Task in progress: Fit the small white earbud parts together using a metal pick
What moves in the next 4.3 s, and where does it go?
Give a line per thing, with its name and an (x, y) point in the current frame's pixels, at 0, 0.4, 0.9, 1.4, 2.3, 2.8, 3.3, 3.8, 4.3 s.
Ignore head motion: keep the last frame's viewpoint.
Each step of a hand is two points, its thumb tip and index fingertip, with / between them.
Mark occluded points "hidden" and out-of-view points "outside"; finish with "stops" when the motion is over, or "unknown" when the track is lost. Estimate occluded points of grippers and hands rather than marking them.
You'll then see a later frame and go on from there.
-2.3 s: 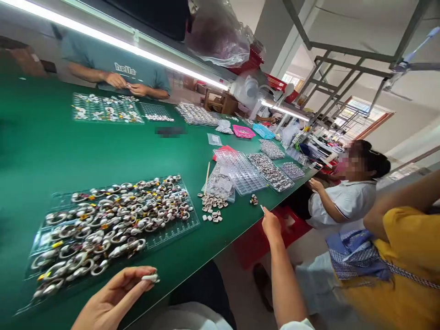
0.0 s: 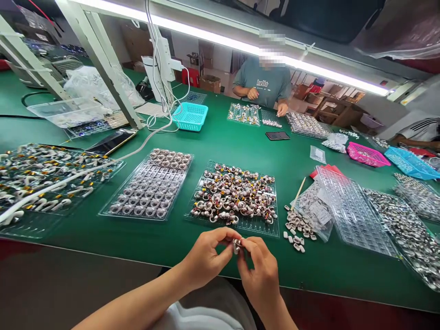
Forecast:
dark metal pick: hidden (249, 243) (250, 248) (251, 249) (246, 254) (247, 253) (247, 257) (248, 257) (247, 253)
left hand: (235, 245)/(243, 242) (233, 246)/(242, 242) (234, 249)/(237, 247) (239, 248)/(239, 245) (237, 249)/(234, 245) (238, 245)/(236, 245) (241, 247)/(231, 244) stops
right hand: (244, 249)/(240, 243) (241, 249)/(238, 250) (239, 252)/(236, 252) (239, 252)/(237, 252) (237, 254)/(233, 251) stops

